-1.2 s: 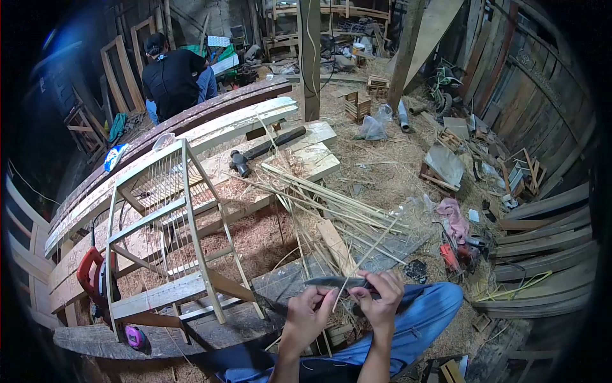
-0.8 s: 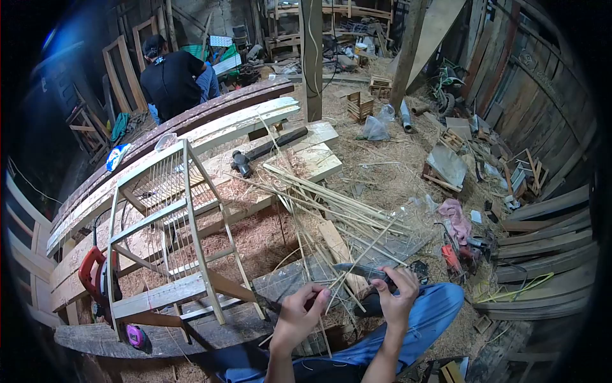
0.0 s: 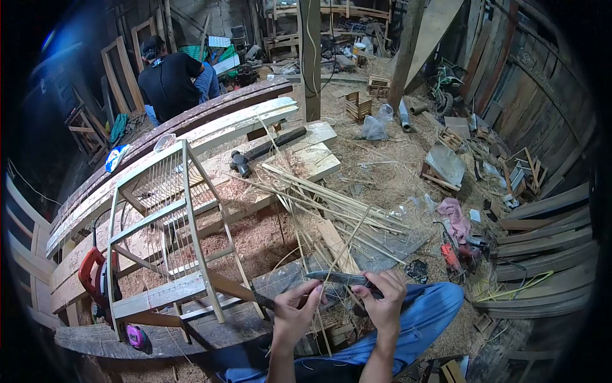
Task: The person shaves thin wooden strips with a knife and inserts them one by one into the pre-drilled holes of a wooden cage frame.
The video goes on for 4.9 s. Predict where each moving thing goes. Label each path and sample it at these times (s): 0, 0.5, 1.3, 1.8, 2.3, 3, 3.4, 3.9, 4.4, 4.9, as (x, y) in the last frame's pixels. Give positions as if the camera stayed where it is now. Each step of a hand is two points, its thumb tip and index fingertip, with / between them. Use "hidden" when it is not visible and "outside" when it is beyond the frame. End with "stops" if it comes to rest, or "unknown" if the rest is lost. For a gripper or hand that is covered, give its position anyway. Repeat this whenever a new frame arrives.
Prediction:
knife with dark blade: (346, 280) (336, 284) (366, 274) (345, 279) (342, 280) (331, 286) (408, 264) (364, 272) (339, 281) (327, 286)
thin wooden strip: (329, 273) (332, 289) (327, 293) (329, 289) (326, 289) (329, 299) (303, 297) (319, 288) (326, 289) (326, 294)
left hand: (318, 287)/(320, 278) (325, 292)/(328, 289) (322, 296)/(324, 287) (326, 294)/(325, 281) (322, 288)/(322, 279) (326, 297)/(325, 290) (300, 300)/(303, 292) (320, 289)/(321, 280) (326, 292)/(326, 285) (324, 290)/(327, 290)
right hand: (349, 287)/(363, 273) (337, 292)/(354, 278) (367, 278)/(381, 270) (349, 285)/(361, 275) (345, 288)/(359, 275) (334, 292)/(348, 278) (408, 269)/(415, 264) (367, 278)/(375, 268) (341, 286)/(353, 275) (329, 292)/(340, 279)

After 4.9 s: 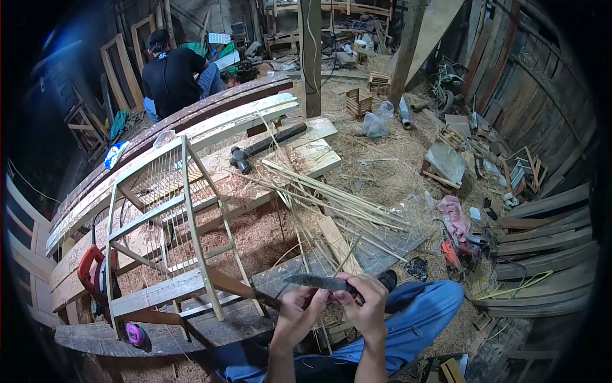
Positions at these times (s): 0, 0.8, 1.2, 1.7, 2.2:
knife with dark blade: (328, 283) (325, 296) (422, 260) (342, 279) (344, 272)
thin wooden strip: (326, 291) (333, 301) (327, 322) (325, 287) (330, 285)
left hand: (325, 288)/(328, 288) (330, 297)/(329, 289) (325, 322)/(326, 319) (323, 291)/(326, 280) (326, 290)/(328, 276)
right hand: (330, 289)/(341, 276) (328, 300)/(340, 285) (423, 265)/(425, 260) (348, 284)/(354, 274) (350, 279)/(358, 269)

